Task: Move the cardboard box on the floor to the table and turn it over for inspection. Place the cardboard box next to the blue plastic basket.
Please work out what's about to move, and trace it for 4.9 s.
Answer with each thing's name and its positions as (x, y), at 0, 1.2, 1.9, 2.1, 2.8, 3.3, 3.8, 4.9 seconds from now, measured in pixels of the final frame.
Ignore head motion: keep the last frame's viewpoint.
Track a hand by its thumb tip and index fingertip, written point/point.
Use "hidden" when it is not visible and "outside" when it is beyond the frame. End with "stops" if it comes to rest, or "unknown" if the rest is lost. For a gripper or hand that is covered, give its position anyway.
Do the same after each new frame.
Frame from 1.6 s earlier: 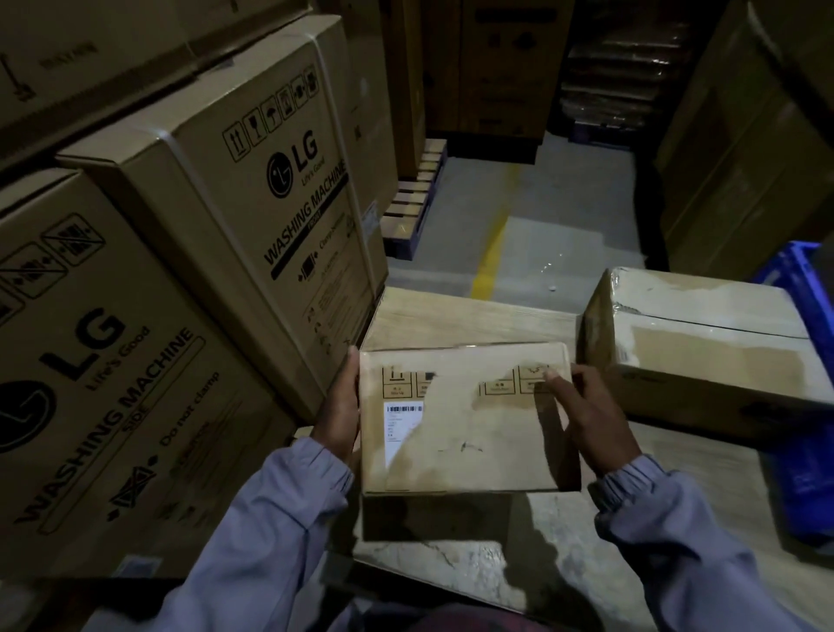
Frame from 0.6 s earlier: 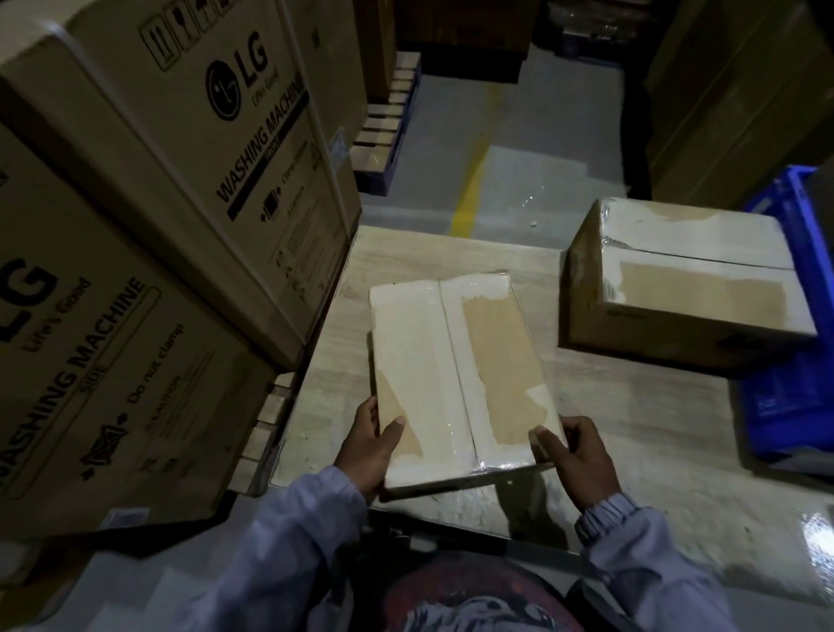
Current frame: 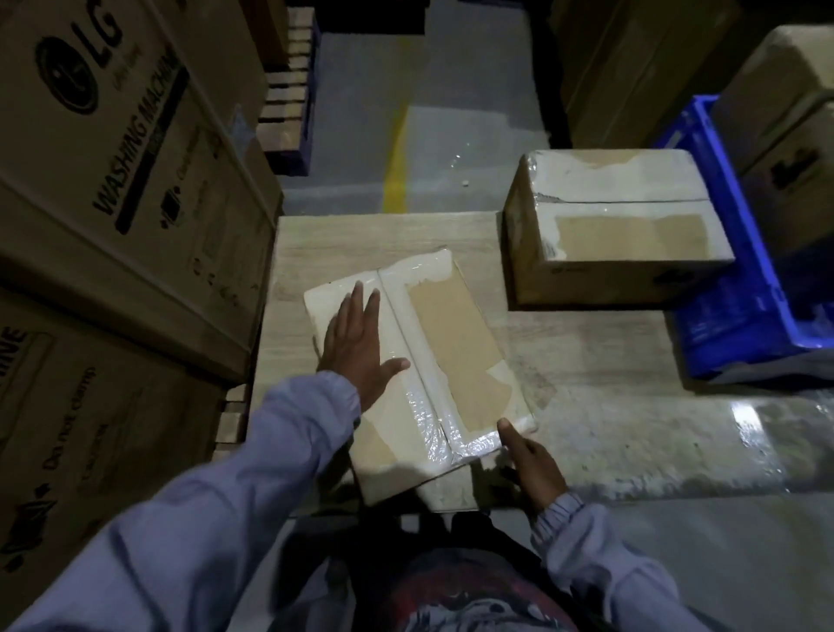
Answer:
cardboard box with white torn patches: (420, 375) (404, 402) (412, 399) (409, 402) (447, 425) (517, 462) (682, 459) (721, 202)
left hand: (409, 361)/(371, 289) (392, 388)/(313, 320) (375, 412)/(297, 380) (364, 419)/(269, 411) (370, 476)/(339, 458) (423, 517)/(391, 481) (651, 581)/(564, 503) (658, 228)/(620, 196)
right hand: (494, 418)/(501, 450) (483, 412)/(487, 433) (504, 392)/(506, 374) (503, 402)/(504, 387) (552, 461)/(547, 436) (651, 551)/(640, 519) outside outside

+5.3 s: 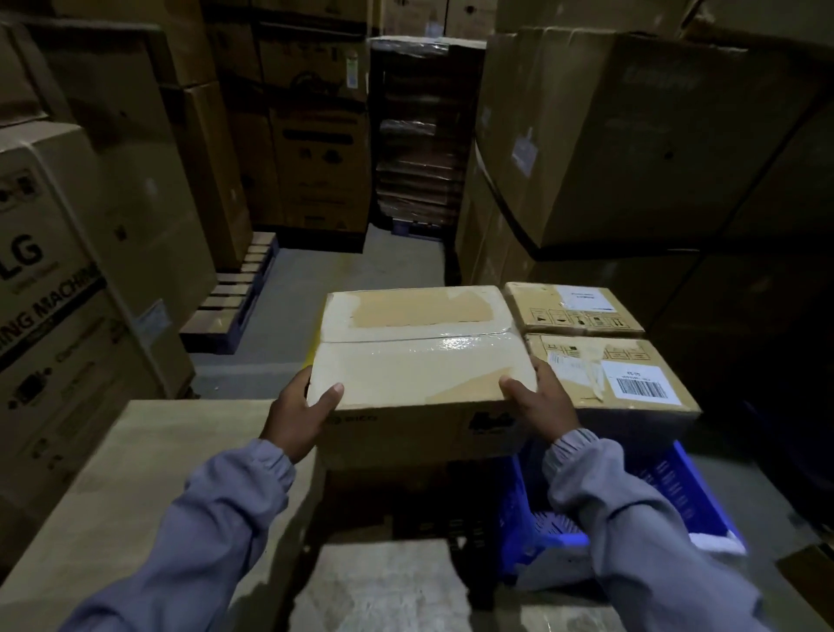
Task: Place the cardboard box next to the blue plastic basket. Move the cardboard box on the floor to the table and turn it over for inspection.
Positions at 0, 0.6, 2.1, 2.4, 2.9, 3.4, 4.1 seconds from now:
left hand: (341, 385)/(333, 368) (346, 370)/(339, 352) (363, 485)/(336, 446) (364, 565)/(339, 531) outside outside unknown
right hand: (505, 378)/(520, 356) (491, 374)/(501, 357) (464, 483)/(487, 450) (463, 562)/(472, 523) outside outside unknown

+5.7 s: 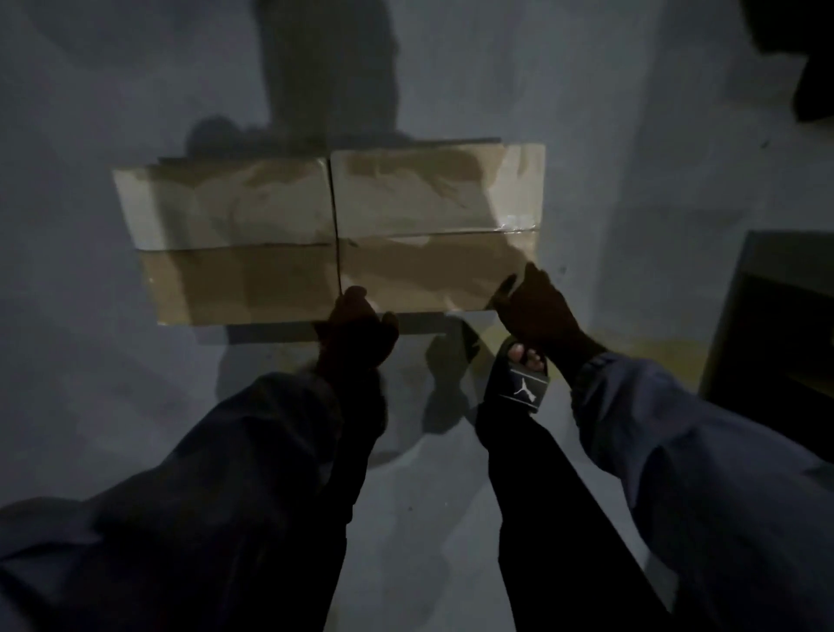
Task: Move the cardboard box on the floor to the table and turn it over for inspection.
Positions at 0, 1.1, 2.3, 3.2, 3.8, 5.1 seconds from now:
taped PICO cardboard box: (438, 231) (475, 239) hidden hidden hidden hidden
left hand: (392, 313)/(362, 303) (392, 314)/(346, 292) unknown
right hand: (503, 295)/(522, 280) (548, 326)/(571, 311) unknown

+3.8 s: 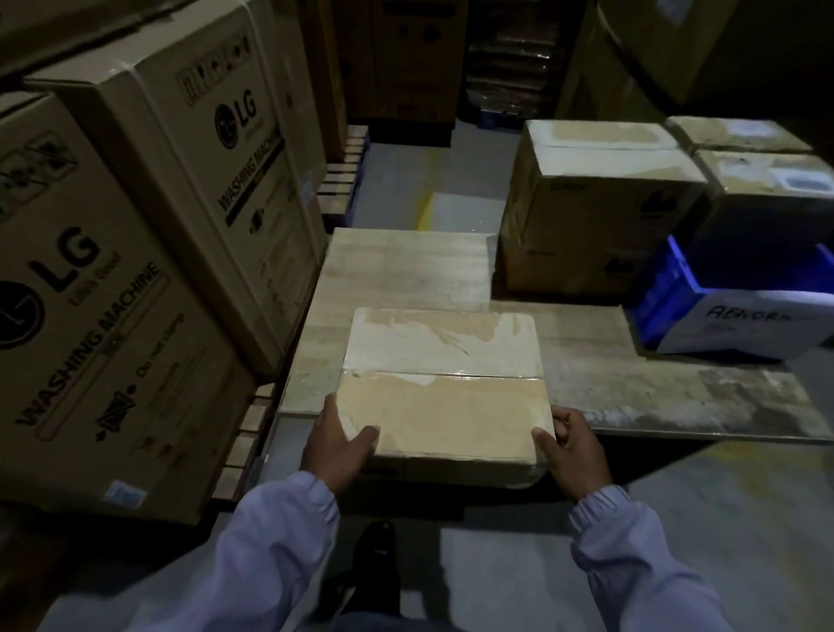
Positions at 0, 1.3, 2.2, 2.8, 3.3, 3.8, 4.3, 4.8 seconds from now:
taped PICO cardboard box: (443, 394) (462, 320) (450, 317) (447, 286) (448, 297) (448, 306) (444, 315) (438, 317)
left hand: (376, 428)/(354, 400) (396, 344)/(382, 349) (365, 288)/(367, 281) (364, 286)/(378, 293) (354, 330)/(366, 331) (355, 303)/(370, 298) (370, 309)/(370, 305) (361, 327)/(367, 346)
right hand: (536, 433)/(544, 416) (534, 341)/(529, 350) (529, 313)/(533, 288) (520, 285)/(512, 301) (536, 304)/(522, 335) (530, 327)/(528, 310) (514, 325)/(519, 306) (509, 327)/(505, 345)

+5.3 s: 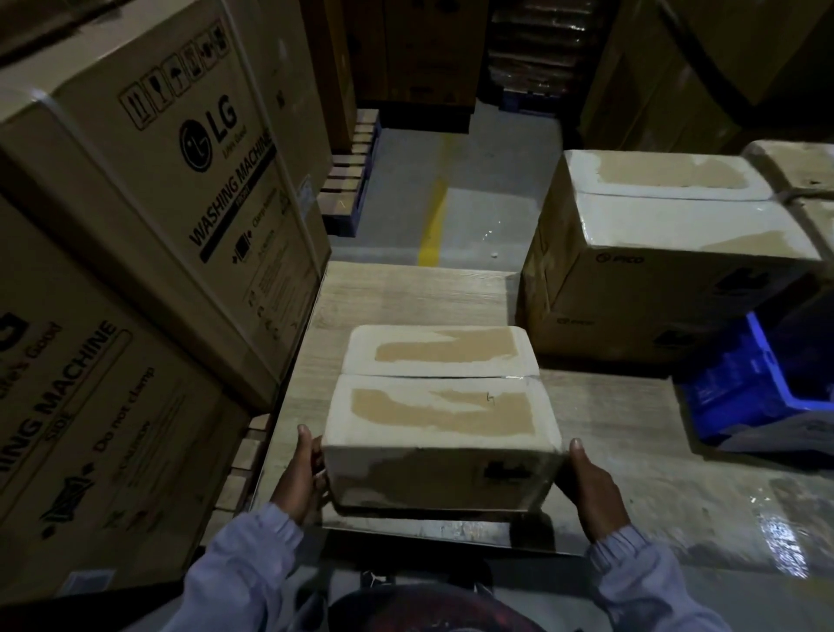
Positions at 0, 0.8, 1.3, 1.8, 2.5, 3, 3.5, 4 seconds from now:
taped PICO cardboard box: (440, 420) (449, 429) (464, 413) (491, 403) (433, 400) (435, 393) (476, 394) (435, 405)
left hand: (306, 426)/(344, 436) (358, 432)/(339, 393) (376, 424)/(342, 383) (388, 432)/(368, 400) (345, 380)/(357, 380) (337, 383)/(343, 379) (366, 413)/(357, 400) (343, 390)/(340, 369)
right hand: (580, 429)/(544, 459) (551, 446)/(559, 411) (580, 418)/(587, 357) (480, 429)/(537, 329) (510, 451)/(549, 379) (506, 439)/(524, 383) (462, 441)/(483, 365) (490, 476)/(503, 394)

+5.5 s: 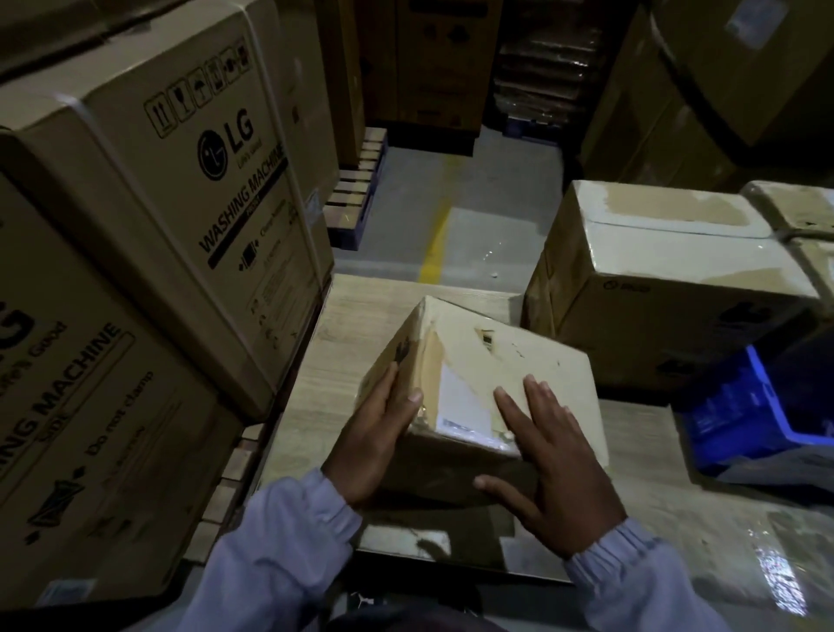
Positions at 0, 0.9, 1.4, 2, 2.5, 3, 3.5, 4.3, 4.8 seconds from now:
taped PICO cardboard box: (480, 397) (429, 403) (435, 451) (446, 457) (450, 459) (455, 462) (438, 460) (436, 471) (436, 471)
left hand: (417, 390)/(400, 357) (348, 403)/(356, 395) (314, 409)/(349, 420) (378, 465)/(374, 462) (407, 472)/(341, 401) (426, 431)/(418, 351) (380, 443)/(345, 391) (398, 513)/(402, 469) (413, 476)/(404, 414)
right hand: (479, 476)/(500, 390) (508, 431)/(514, 410) (518, 498)/(529, 432) (519, 558)/(531, 527) (535, 545)/(544, 525) (479, 556)/(490, 543) (509, 502)/(526, 458) (464, 526)/(479, 476) (457, 484)/(482, 434)

